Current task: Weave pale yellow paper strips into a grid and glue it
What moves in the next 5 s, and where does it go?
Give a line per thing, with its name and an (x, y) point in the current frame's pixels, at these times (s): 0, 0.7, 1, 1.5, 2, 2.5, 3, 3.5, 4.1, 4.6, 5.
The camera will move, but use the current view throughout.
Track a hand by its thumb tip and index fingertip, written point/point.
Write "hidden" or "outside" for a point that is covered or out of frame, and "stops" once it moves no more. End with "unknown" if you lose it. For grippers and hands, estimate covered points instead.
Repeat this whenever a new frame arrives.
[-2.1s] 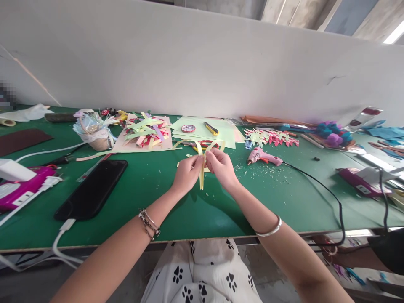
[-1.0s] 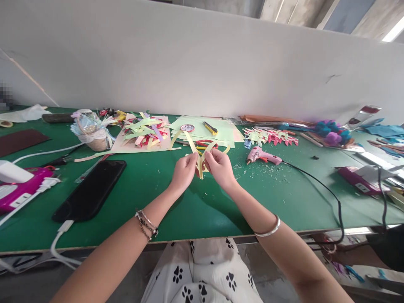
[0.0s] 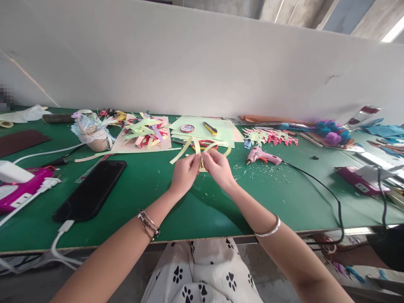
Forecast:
long pale yellow paper strip: (193, 138) (186, 138) (191, 141) (178, 134) (175, 133) (147, 142) (127, 149) stops
folded pale yellow paper strip: (214, 145) (213, 144) (213, 137) (214, 138) (217, 136) (211, 140) (206, 141) (197, 148) (190, 145) (183, 150) (202, 154)
left hand: (202, 155)/(198, 170) (200, 154)/(195, 169) (201, 154)/(197, 168) (187, 144)/(192, 154) (188, 109)/(186, 117) (125, 124)/(113, 130) (139, 142)/(132, 134) unknown
right hand: (204, 153)/(208, 164) (200, 157)/(207, 167) (202, 156)/(206, 168) (209, 150)/(210, 161) (210, 152)/(210, 159) (206, 155)/(206, 163) (200, 160)/(201, 169) (198, 157)/(203, 168) (206, 160)/(207, 172) (202, 158)/(201, 162) (204, 156)/(202, 160)

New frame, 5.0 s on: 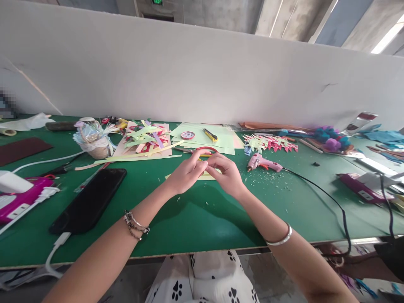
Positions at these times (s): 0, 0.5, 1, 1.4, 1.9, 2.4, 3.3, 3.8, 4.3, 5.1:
folded pale yellow paper strip: (203, 163) (208, 157) (203, 162) (203, 160) (202, 161) (201, 161) (198, 153) (199, 148) (204, 162) (175, 165)
left hand: (208, 163)/(213, 154) (197, 162)/(194, 170) (197, 162)/(193, 169) (196, 161)/(193, 164) (196, 159)/(195, 164) (195, 158)/(193, 160) (177, 149)/(178, 148) (174, 146)/(176, 145) (201, 158)/(203, 150) (181, 147)/(187, 152)
right hand: (205, 165)/(203, 169) (221, 155)/(222, 143) (211, 162)/(210, 168) (211, 162)/(215, 168) (210, 162)/(219, 170) (210, 163)/(218, 170) (220, 153)/(218, 157) (224, 150)/(221, 153) (217, 160)/(210, 163) (201, 167)/(200, 167)

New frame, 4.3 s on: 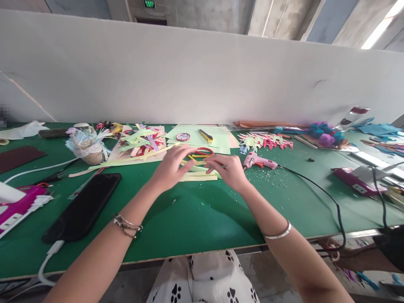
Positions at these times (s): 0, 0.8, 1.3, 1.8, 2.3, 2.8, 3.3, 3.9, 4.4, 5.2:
folded pale yellow paper strip: (198, 163) (169, 168) (168, 169) (174, 159) (165, 145) (180, 160) (191, 156) (185, 156) (176, 151) (164, 147)
pale green paper strip: hidden (189, 167) (188, 168) (209, 162) (223, 143) (201, 154) (205, 150) (211, 151) (203, 165) (208, 155)
left hand: (193, 159)/(196, 152) (174, 150)/(180, 154) (168, 149)/(173, 153) (172, 151)/(169, 153) (165, 149)/(162, 143) (186, 161)/(188, 161) (197, 171)/(194, 179) (186, 161)/(188, 171) (185, 159)/(188, 156) (170, 158)/(172, 145)
right hand: (209, 161)/(203, 164) (197, 168)/(196, 168) (193, 172)/(192, 169) (200, 149)/(197, 154) (222, 128)/(216, 130) (203, 139)/(201, 139) (211, 138)/(210, 134) (193, 163)/(190, 162) (199, 159)/(198, 162) (214, 151)/(213, 152)

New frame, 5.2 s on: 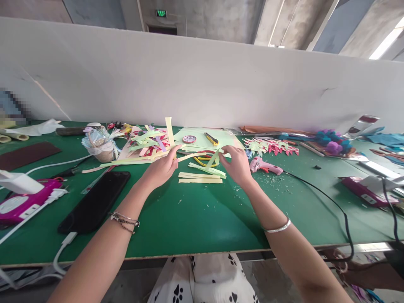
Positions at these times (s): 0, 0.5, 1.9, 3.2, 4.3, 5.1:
folded pale yellow paper strip: (174, 147) (184, 149) (179, 162) (196, 168) (195, 167) (189, 188)
pale green paper strip: (215, 157) (215, 156) (219, 174) (216, 171) (210, 179) (204, 174)
left hand: (179, 159)/(181, 146) (179, 163)/(180, 141) (178, 156)/(179, 162) (193, 171)/(190, 177) (194, 163)/(193, 169) (197, 170)/(193, 178)
right hand: (221, 154)/(220, 154) (227, 146)/(229, 150) (217, 153)/(217, 164) (213, 156)/(211, 161) (204, 168)/(201, 172) (197, 173)/(202, 183)

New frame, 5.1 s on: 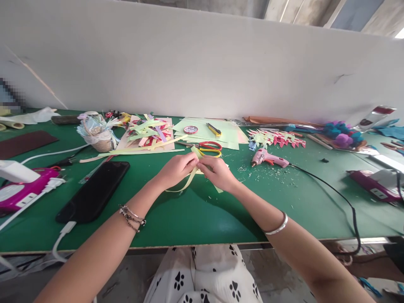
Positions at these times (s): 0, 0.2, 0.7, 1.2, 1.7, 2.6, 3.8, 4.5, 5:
folded pale yellow paper strip: (189, 178) (189, 178) (183, 173) (183, 173) (183, 173) (183, 173) (183, 173) hidden hidden
pale green paper strip: (205, 165) (205, 165) (211, 169) (210, 168) (210, 166) (208, 168) (209, 178) (202, 176) (201, 181)
left hand: (198, 161)/(194, 169) (198, 158)/(192, 167) (176, 142)/(176, 138) (195, 154)/(192, 160) (197, 154)/(194, 162) (191, 156)/(194, 151) (201, 157)/(194, 166) (197, 156)/(195, 165) (199, 162)/(197, 167)
right hand: (198, 164)/(203, 174) (198, 163)/(200, 175) (202, 156)/(203, 167) (206, 154)/(206, 147) (204, 153)/(204, 159) (200, 164)/(199, 154) (200, 159)/(199, 155) (229, 139)/(230, 148) (220, 146)/(220, 137)

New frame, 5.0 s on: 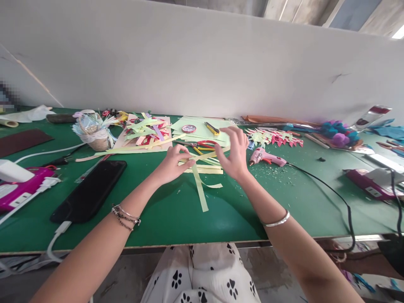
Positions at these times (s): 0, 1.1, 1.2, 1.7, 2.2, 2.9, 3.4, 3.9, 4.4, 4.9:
pale green paper strip: (198, 180) (191, 176) (190, 177) (190, 183) (185, 179) (185, 178) (185, 174) (193, 164) (189, 168) (180, 187)
left hand: (196, 161)/(195, 166) (200, 157)/(199, 166) (199, 157)/(198, 166) (199, 160)/(198, 165) (199, 160)/(194, 166) (197, 157)/(192, 169) (198, 153)/(190, 167) (198, 153)/(203, 154) (191, 152)/(204, 165) (200, 156)/(194, 170)
right hand: (217, 145)/(217, 136) (201, 155)/(202, 159) (200, 156)/(200, 160) (199, 158)/(199, 160) (199, 159)/(199, 159) (200, 158)/(201, 163) (197, 155)/(199, 160) (204, 142)/(207, 148) (201, 145)/(205, 152) (198, 157)/(202, 160)

